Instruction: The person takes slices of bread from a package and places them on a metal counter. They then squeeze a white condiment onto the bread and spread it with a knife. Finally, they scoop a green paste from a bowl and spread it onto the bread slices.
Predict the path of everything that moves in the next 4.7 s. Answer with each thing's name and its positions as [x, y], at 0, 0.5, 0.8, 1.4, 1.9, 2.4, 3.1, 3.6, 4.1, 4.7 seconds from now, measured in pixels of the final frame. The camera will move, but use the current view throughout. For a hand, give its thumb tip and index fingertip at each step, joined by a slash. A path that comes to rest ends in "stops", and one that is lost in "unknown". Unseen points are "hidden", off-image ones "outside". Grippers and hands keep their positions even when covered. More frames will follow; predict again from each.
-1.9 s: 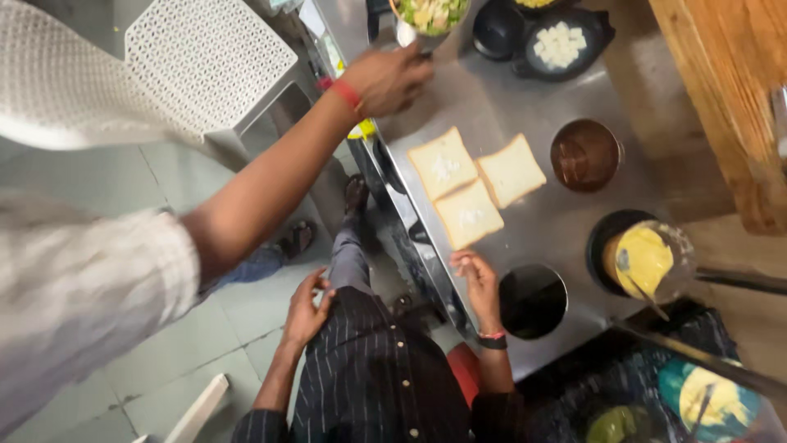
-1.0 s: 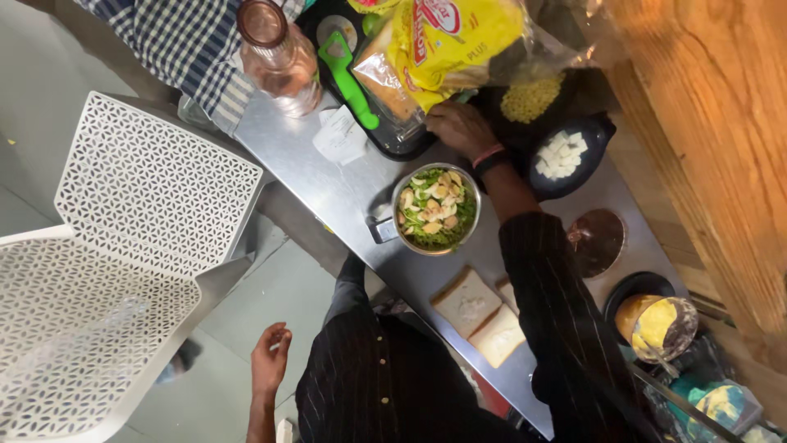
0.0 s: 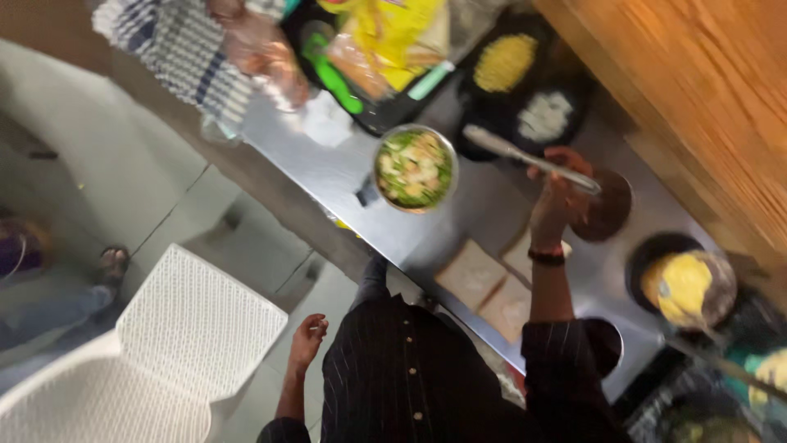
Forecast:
steel butter knife: [531, 159] [602, 433] outside outside outside outside outside outside outside [572, 413]
white bread slice with condiment: [508, 309] [508, 309] [508, 309] [508, 309] [508, 309] [508, 309] [508, 309] [508, 309] [508, 309] [514, 347]
left hand: [329, 316]/[327, 311] [433, 404]/[431, 391] outside outside outside outside outside outside [494, 433]/[486, 412] [505, 423]/[508, 417]
right hand: [553, 168]/[551, 162] [612, 431]/[618, 431] outside outside [506, 437]/[502, 438] [542, 438]/outside outside outside [548, 439]/[543, 439] [530, 400]/[538, 402]

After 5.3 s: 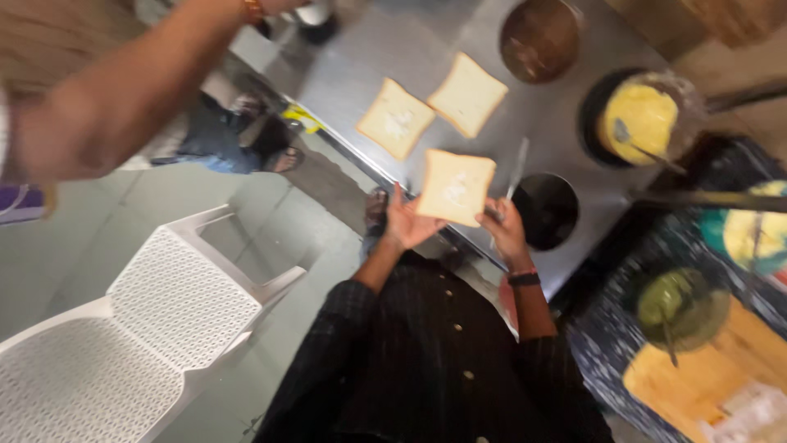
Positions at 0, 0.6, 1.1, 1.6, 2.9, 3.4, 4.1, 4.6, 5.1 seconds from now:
steel butter knife: [513, 185] [518, 201] [487, 228] [467, 228] [462, 229] [464, 229] [504, 219] [494, 213] [458, 224]
white bread slice with condiment: [456, 188] [459, 204] [465, 199] [467, 196] [468, 206] [469, 200] [474, 193] [470, 189] [461, 176]
left hand: [393, 181]/[447, 183] [380, 178]/[454, 138] [394, 189]/[442, 135] [407, 193]/[437, 138] [406, 199]/[444, 140] [394, 175]/[456, 144] [379, 183]/[462, 139] [381, 183]/[453, 134] [387, 179]/[438, 123]
right hand: [477, 216]/[495, 211] [523, 230]/[519, 216] [491, 240]/[489, 224] [477, 251]/[470, 237] [471, 243]/[471, 227] [475, 251]/[468, 238] [510, 239]/[512, 227] [505, 238]/[504, 222] [475, 255]/[473, 238]

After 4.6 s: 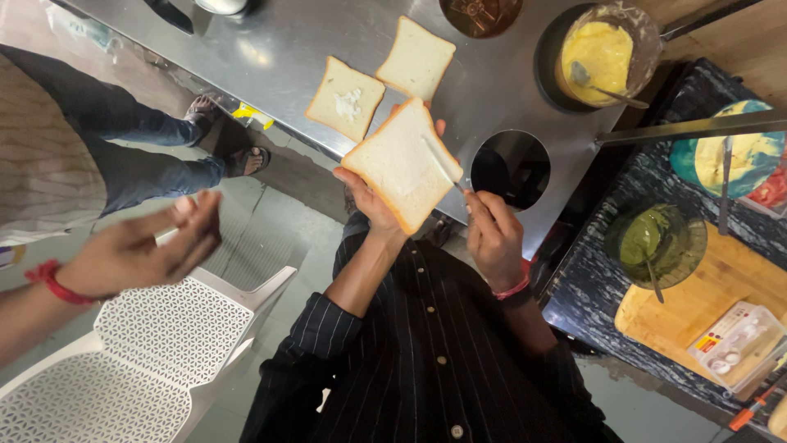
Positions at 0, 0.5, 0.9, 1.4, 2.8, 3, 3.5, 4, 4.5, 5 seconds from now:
steel butter knife: [456, 182] [420, 200] [461, 190] [433, 208] [420, 188] [425, 188] [465, 185] [431, 187] [457, 192] [435, 208]
white bread slice with condiment: [402, 166] [401, 152] [398, 148] [402, 144] [435, 164] [431, 165] [433, 170] [441, 173] stops
left hand: [329, 172]/[397, 107] [337, 167]/[382, 98] [322, 160]/[376, 94] [328, 156]/[377, 84] [382, 152]/[422, 98] [377, 151]/[420, 99] [383, 153]/[428, 102] [388, 146]/[441, 104] stops
right hand: [471, 206]/[467, 190] [443, 229]/[437, 211] [468, 221]/[465, 211] [440, 235]/[440, 221] [443, 219]/[441, 201] [441, 221]/[439, 203] [468, 214]/[467, 196] [451, 217]/[445, 196] [469, 221]/[464, 200] [445, 231]/[445, 213]

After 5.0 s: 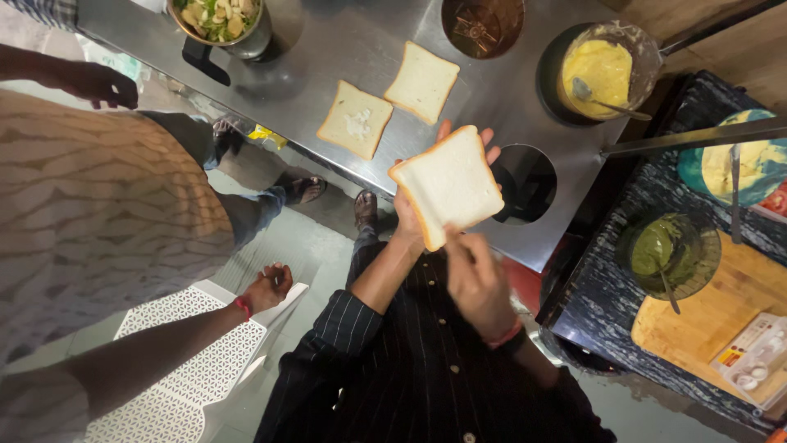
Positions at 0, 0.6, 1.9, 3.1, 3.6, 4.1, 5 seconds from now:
steel butter knife: [439, 218] [446, 202] [526, 174] [494, 199] [449, 221] [468, 237] [497, 204]
left hand: [394, 164]/[448, 119] [395, 162]/[460, 123] [381, 165]/[470, 140] [378, 167]/[465, 132] [373, 167]/[456, 127] [368, 157]/[445, 123] [371, 164]/[461, 131]
right hand: [450, 240]/[449, 223] [472, 232]/[461, 213] [541, 212]/[540, 190] [511, 235]/[509, 216] [485, 248]/[481, 228] [492, 260]/[486, 246] [509, 248]/[504, 233]

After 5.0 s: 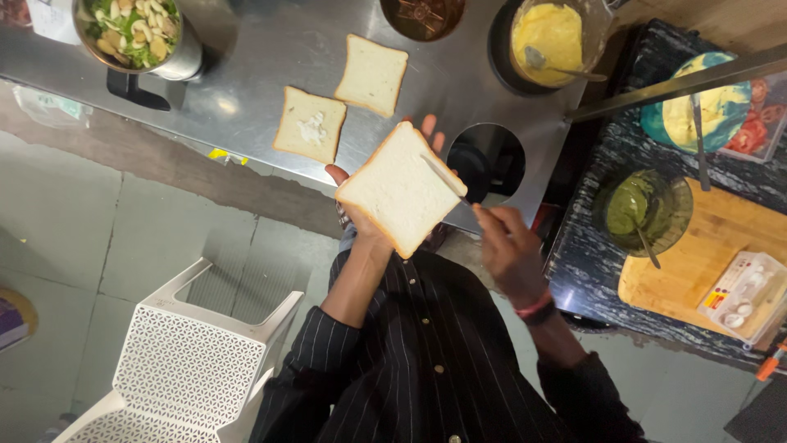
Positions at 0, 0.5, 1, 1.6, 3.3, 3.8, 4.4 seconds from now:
steel butter knife: [457, 191] [427, 229] [419, 249] [433, 210] hidden hidden [447, 155]
white bread slice with condiment: [401, 188] [391, 188] [392, 190] [377, 184] [292, 150] [308, 169] [301, 167]
white bread slice with condiment: [309, 124] [309, 124] [309, 124] [309, 124] [309, 124] [309, 124] [383, 184]
left hand: [320, 172]/[407, 123] [310, 172]/[395, 117] [311, 176]/[393, 117] [301, 187]/[353, 122] [260, 89]/[267, 96] [298, 117]/[283, 108] [318, 151]/[288, 125]
right hand: [476, 233]/[469, 219] [464, 256]/[458, 240] [449, 268]/[441, 253] [453, 238]/[455, 229] [360, 180]/[370, 178] [377, 193]/[389, 196] [422, 187]/[435, 188]

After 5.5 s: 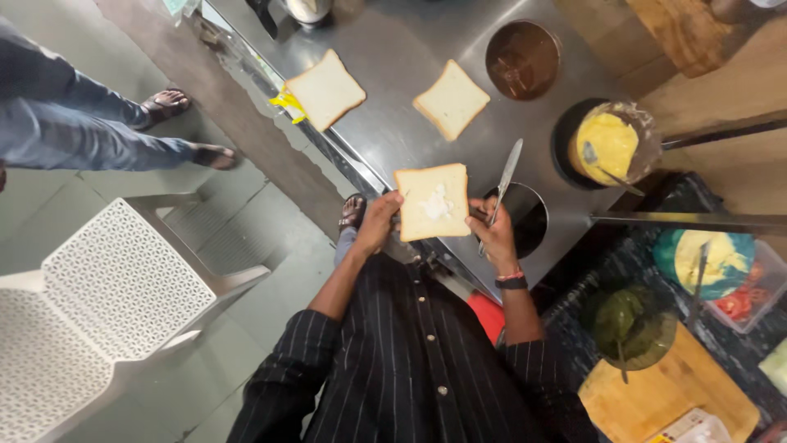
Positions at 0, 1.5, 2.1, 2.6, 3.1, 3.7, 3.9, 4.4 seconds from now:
steel butter knife: [502, 191] [473, 208] [520, 206] [498, 201] [456, 198] [512, 218] [496, 209] [507, 217]
white bread slice with condiment: [433, 202] [510, 154] [517, 170] [510, 165] [497, 161] [526, 152] [522, 147] [524, 143]
left hand: [400, 199]/[412, 197] [450, 146]/[479, 113] [420, 141]/[499, 149] [441, 145]/[491, 139] [437, 137]/[484, 130] [433, 128]/[506, 121] [429, 130]/[501, 115] [422, 129]/[505, 114]
right hand: [469, 220]/[488, 215] [473, 240]/[476, 227] [518, 232]/[524, 223] [497, 230]/[500, 218] [460, 232]/[461, 223] [512, 241]/[517, 233] [495, 247]/[501, 231] [503, 251]/[507, 236]

